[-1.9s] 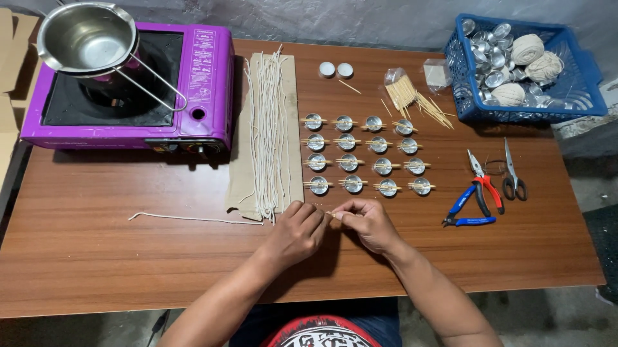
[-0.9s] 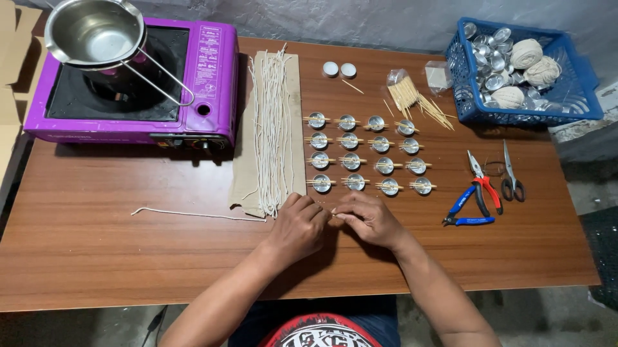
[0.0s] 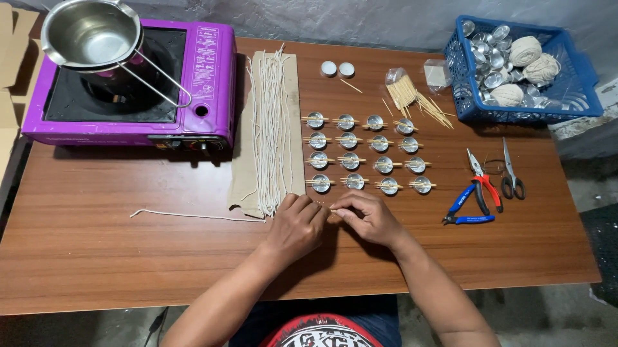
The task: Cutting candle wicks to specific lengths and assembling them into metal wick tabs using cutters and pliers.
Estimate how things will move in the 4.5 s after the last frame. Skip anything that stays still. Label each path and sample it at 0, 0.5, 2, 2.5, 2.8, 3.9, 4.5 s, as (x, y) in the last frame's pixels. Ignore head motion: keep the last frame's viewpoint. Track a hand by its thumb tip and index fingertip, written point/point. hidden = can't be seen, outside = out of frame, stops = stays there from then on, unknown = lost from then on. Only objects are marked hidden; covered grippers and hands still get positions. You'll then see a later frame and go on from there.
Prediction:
bound pair of wooden toothpicks: (329, 210) (331, 212) (332, 222) (328, 217) (331, 209) stops
left hand: (318, 213)/(321, 216) (318, 218)/(319, 218) (326, 225)/(329, 228) (318, 225)/(320, 224) (310, 200)/(303, 171) (328, 211)/(328, 209) (328, 210)/(331, 206)
right hand: (337, 211)/(331, 208) (339, 215)/(332, 213) (337, 226)/(336, 230) (337, 214)/(333, 212) (340, 209)/(336, 209) (340, 206)/(338, 204) (341, 210)/(339, 209)

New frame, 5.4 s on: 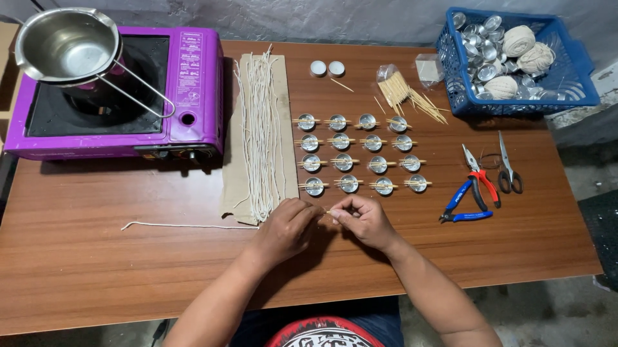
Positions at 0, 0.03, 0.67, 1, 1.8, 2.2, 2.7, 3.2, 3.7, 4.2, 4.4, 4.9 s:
red and black needle-nose pliers: (477, 173) (477, 173) (477, 173) (477, 173) (478, 176) (482, 175) (470, 154) (335, 211) (326, 213) (322, 215) (321, 215) (328, 208)
bound pair of wooden toothpicks: (326, 212) (326, 212) (326, 211) (325, 211) (309, 199) (308, 196) (301, 194) stops
left hand: (319, 217)/(321, 215) (319, 217)/(320, 215) (318, 214)/(320, 211) (318, 216)/(320, 211) (307, 203)/(307, 198) (307, 201)/(307, 197) (301, 200)/(302, 195) (297, 194)/(297, 191) (299, 194)/(299, 191) stops
right hand: (332, 212)/(330, 209) (332, 212)/(330, 209) (333, 211)/(331, 209) (333, 212)/(332, 209) (473, 190)/(472, 188) (480, 190)/(482, 187) (461, 163)/(461, 170) (338, 226)/(345, 225) (331, 225)/(338, 226) (329, 224)/(341, 230) (330, 225)/(342, 230) (332, 224)/(349, 222)

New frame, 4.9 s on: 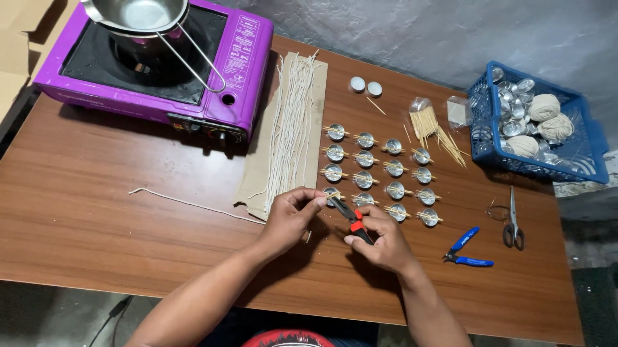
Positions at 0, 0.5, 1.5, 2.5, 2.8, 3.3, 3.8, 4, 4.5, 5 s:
red and black needle-nose pliers: (355, 222) (356, 222) (357, 225) (358, 221) (358, 222) (357, 225) (356, 225) (357, 228) (364, 247) (354, 274)
bound pair of wooden toothpicks: (327, 197) (328, 198) (331, 200) (329, 199) (330, 200) (332, 202) (332, 202) (333, 204) (337, 220) (334, 245)
left hand: (328, 204)/(330, 202) (332, 206)/(331, 203) (335, 205)/(333, 200) (325, 201)/(326, 198) (326, 203)/(326, 200) (328, 205)/(328, 202) (327, 204)/(328, 201) (327, 206)/(327, 203) (330, 221)/(332, 219) (325, 246)/(327, 244)
right hand: (347, 238)/(364, 241) (351, 238)/(364, 241) (352, 237)/(366, 244) (347, 233)/(360, 238) (347, 234)/(361, 239) (347, 234)/(361, 241) (344, 241)/(364, 243) (350, 241)/(368, 246) (362, 255)/(369, 262) (344, 290)/(364, 290)

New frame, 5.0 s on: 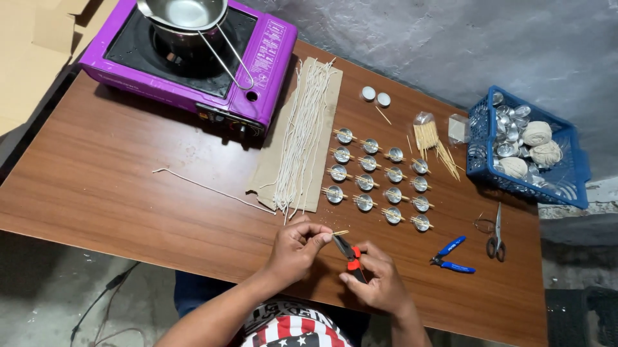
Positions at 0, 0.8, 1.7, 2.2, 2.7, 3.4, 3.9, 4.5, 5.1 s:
red and black needle-nose pliers: (353, 259) (368, 272) (368, 267) (365, 266) (367, 265) (359, 261) (353, 264) stops
bound pair of wooden toothpicks: (336, 234) (346, 264) (347, 261) (346, 260) (348, 258) (348, 240) (346, 239) (345, 240) (343, 234)
left hand: (329, 235)/(330, 233) (338, 267)/(337, 267) (342, 265)/(343, 259) (340, 265)/(341, 259) (343, 262)/(342, 257) (339, 240)/(340, 236) (337, 238)/(337, 233) stops
right hand: (341, 275)/(359, 277) (366, 281)/(378, 281) (362, 277)/(380, 279) (360, 274)/(379, 277) (362, 271)/(380, 279) (352, 271)/(366, 279) (347, 275)/(364, 283) (345, 277)/(364, 285) (340, 275)/(358, 280)

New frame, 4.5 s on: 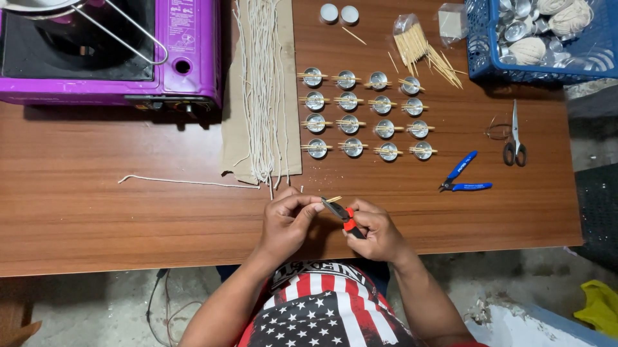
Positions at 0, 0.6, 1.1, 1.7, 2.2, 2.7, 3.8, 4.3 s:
red and black needle-nose pliers: (349, 220) (345, 216) (344, 217) (349, 214) (355, 216) (362, 221) stops
bound pair of wooden toothpicks: (330, 200) (328, 194) (324, 190) (326, 191) (331, 204) (337, 226) stops
left hand: (321, 203)/(321, 198) (320, 198)/(319, 194) (318, 196)/(317, 192) (321, 198)/(320, 191) (328, 211)/(329, 207) (331, 231)/(332, 227) (330, 229)/(332, 221) (331, 230)/(332, 222)
right hand: (344, 234)/(365, 237) (338, 234)/(358, 234) (338, 233)/(357, 235) (342, 231)/(361, 232) (352, 239)/(363, 230) (363, 231)/(372, 229) (362, 226)/(375, 226) (360, 224)/(371, 226)

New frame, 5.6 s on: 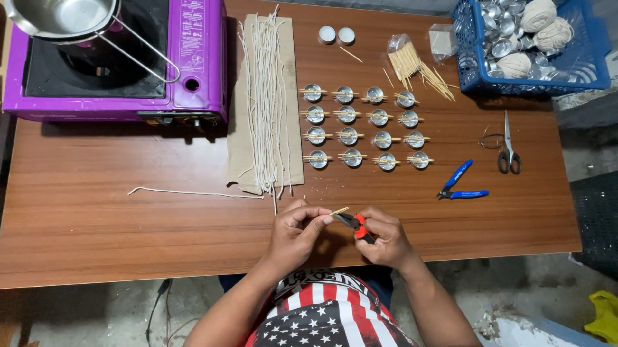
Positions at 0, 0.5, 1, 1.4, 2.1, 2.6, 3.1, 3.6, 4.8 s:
red and black needle-nose pliers: (359, 227) (360, 224) (362, 221) (362, 218) (361, 219) (364, 217) (364, 219) (368, 218) (359, 226)
bound pair of wooden toothpicks: (338, 212) (338, 218) (342, 215) (342, 209) (339, 203) (335, 195) (334, 199) (334, 199) (338, 204)
left hand: (331, 216)/(330, 210) (328, 223)/(327, 224) (334, 227)/(335, 216) (337, 221)/(337, 210) (333, 214)/(333, 204) (330, 208)/(330, 195) (329, 211)/(328, 198) (330, 210)/(331, 198) (329, 214)/(329, 204)
right hand: (357, 235)/(365, 239) (358, 232)/(368, 236) (359, 231)/(367, 232) (360, 224)/(364, 226) (357, 227)/(364, 229) (361, 221)/(368, 227) (362, 221)/(371, 228) (363, 223)/(372, 228) (354, 241)/(370, 241)

